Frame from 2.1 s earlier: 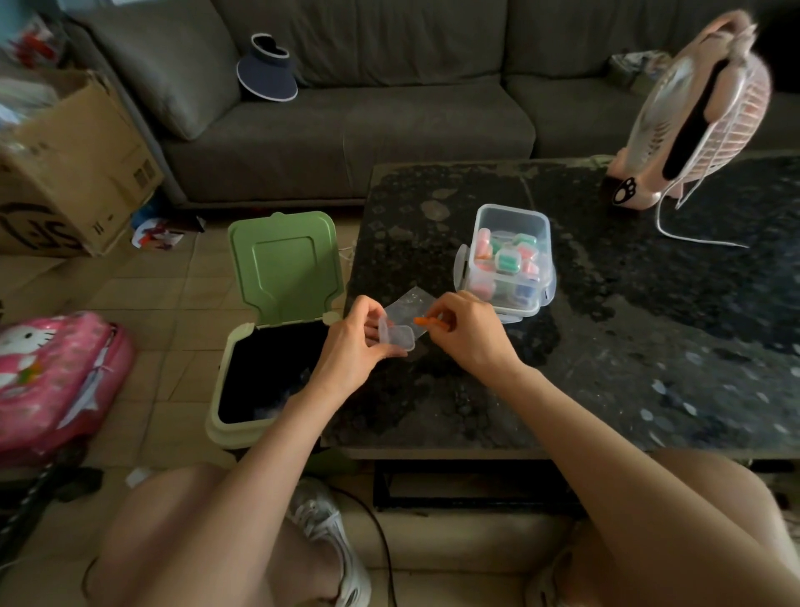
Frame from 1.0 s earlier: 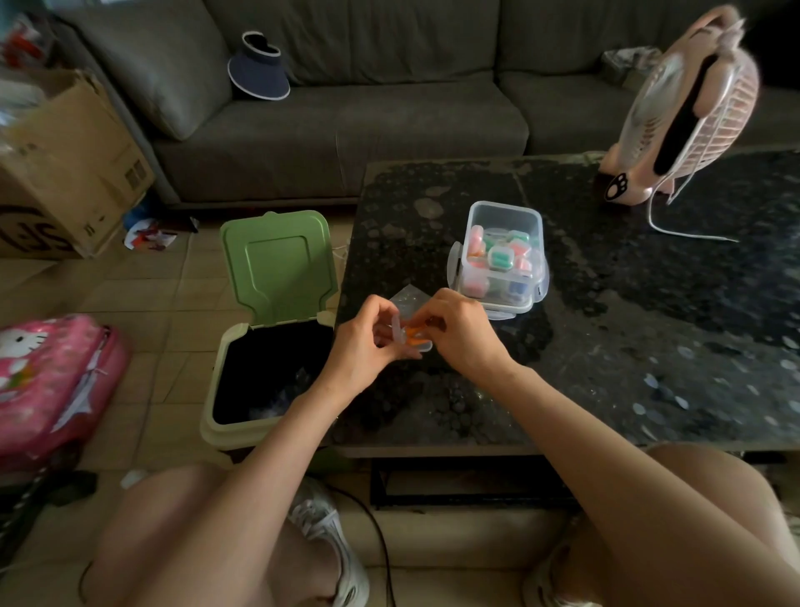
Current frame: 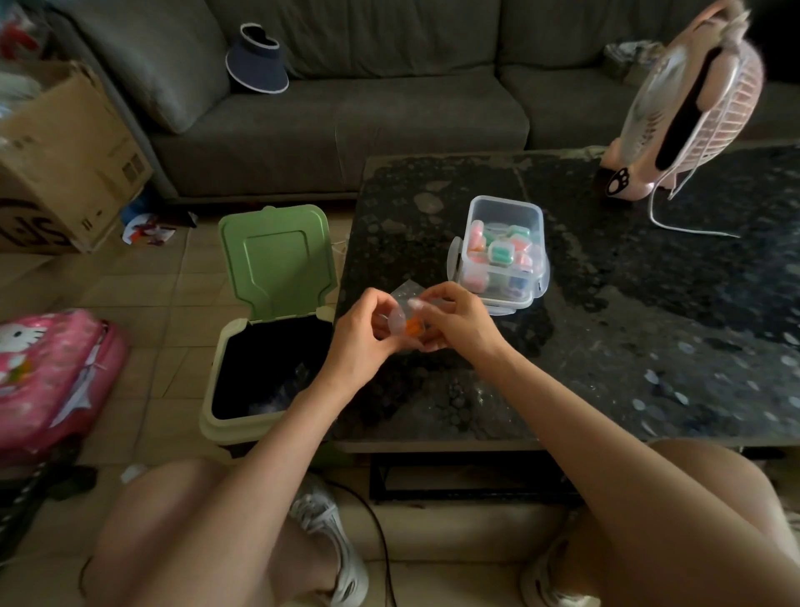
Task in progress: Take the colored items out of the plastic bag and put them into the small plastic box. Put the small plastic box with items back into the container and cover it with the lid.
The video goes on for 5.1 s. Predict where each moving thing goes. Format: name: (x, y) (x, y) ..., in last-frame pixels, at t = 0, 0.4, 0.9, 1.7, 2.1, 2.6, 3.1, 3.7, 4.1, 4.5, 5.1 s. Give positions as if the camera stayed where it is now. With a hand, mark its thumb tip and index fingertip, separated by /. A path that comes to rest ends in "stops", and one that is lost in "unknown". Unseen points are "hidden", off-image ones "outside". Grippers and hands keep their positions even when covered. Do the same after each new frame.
small clear plastic box: (410, 323) (422, 310) (498, 290) (497, 267) (500, 262) (508, 262) (506, 259) (485, 279) hidden hidden hidden
orange earplugs: (414, 327) (449, 311) (492, 292) (498, 274) (501, 264) (506, 264) (505, 264) (482, 283) hidden hidden hidden
small clear plastic bag: (408, 294) (408, 294) (418, 300) (302, 274) (304, 364) hidden hidden hidden hidden hidden hidden
clear rectangular container: (502, 249) (502, 249) (502, 249) (502, 249) (502, 249) (502, 249) (510, 243) (497, 263) (503, 281) (503, 281) (488, 285)
clear snap-lock lid: (498, 273) (498, 273) (498, 273) (498, 273) (498, 273) (498, 273) (499, 269) (432, 214) (467, 252) (482, 251) (494, 263)
left hand: (420, 341)/(398, 311) (425, 317)/(405, 293) (401, 319)/(396, 319) (269, 296)/(266, 292) (276, 348)/(281, 352) (426, 289)/(420, 286) (451, 270)/(446, 278) (401, 208)/(393, 216) (497, 280)/(501, 259) (500, 301)/(520, 280) (450, 274)/(435, 281)
right hand: (410, 303)/(417, 301) (431, 309)/(433, 297) (496, 287)/(504, 274) (455, 294)/(443, 291) (458, 302)/(446, 297) (529, 276)/(522, 254) (528, 281)/(524, 265) (500, 296)/(496, 293) (535, 246)/(536, 257) (523, 276)/(540, 250) (534, 274)/(548, 260)

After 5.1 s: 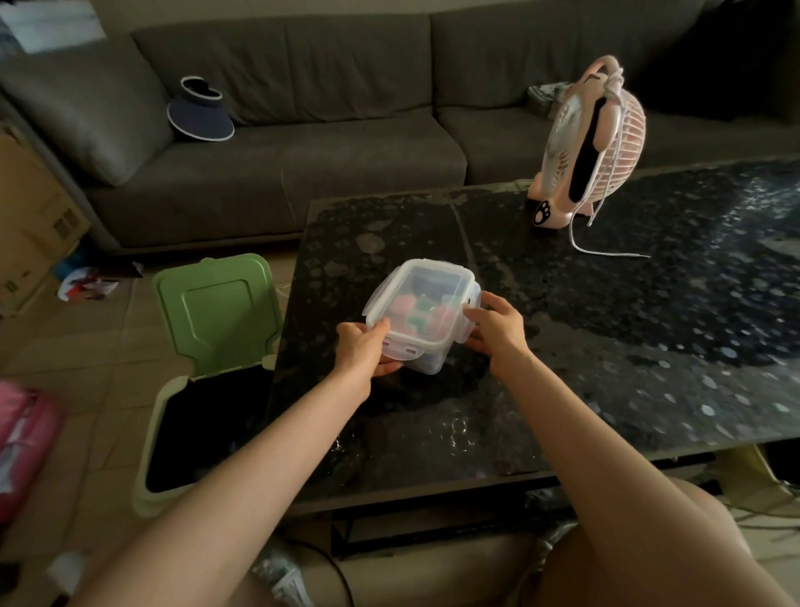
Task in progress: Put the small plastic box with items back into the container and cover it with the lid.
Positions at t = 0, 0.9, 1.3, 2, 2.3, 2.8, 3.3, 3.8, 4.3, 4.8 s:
clear rectangular container: (421, 325) (404, 326) (393, 325) stops
clear snap-lock lid: (422, 304) (402, 306) (391, 307) stops
left hand: (385, 316)/(374, 323) (351, 300)/(345, 316) (346, 305)/(332, 308) (338, 295)/(327, 300) (337, 297)/(328, 304) (336, 311)/(325, 322) (359, 312)/(327, 319) (395, 346)/(365, 288) (407, 354)/(384, 292) (403, 351)/(384, 293)
right hand: (465, 310)/(479, 294) (454, 295)/(458, 301) (442, 306)/(468, 297) (442, 308)/(458, 303) (441, 318)/(456, 301) (440, 306)/(454, 292) (436, 307)/(449, 292) (440, 312)/(451, 289) (437, 314)/(446, 288) (405, 294)/(401, 275)

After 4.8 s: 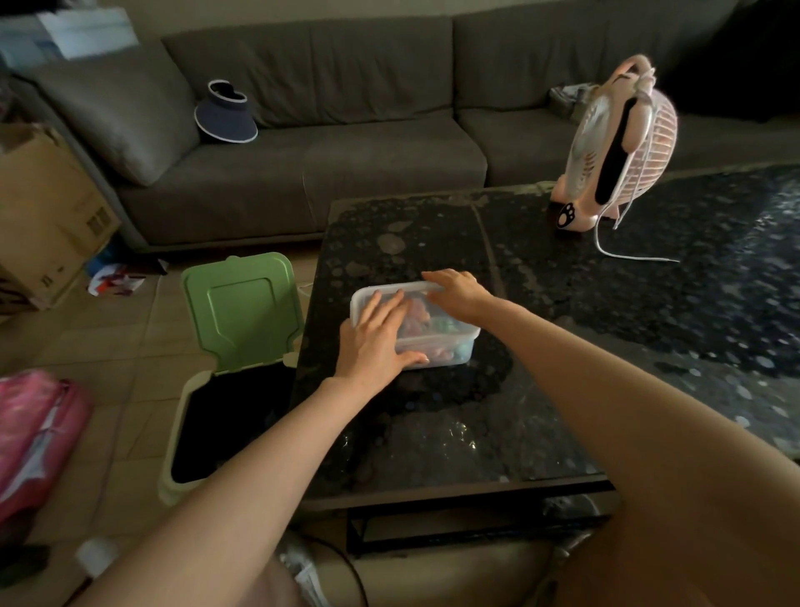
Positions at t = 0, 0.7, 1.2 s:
clear rectangular container: (418, 328) (416, 326) (415, 285)
clear snap-lock lid: (415, 312) (414, 309) (414, 269)
left hand: (425, 352)/(406, 293) (426, 348)/(406, 288) (395, 300)/(380, 268)
right hand: (427, 295)/(423, 275) (423, 285)/(427, 268) (456, 294)/(453, 257)

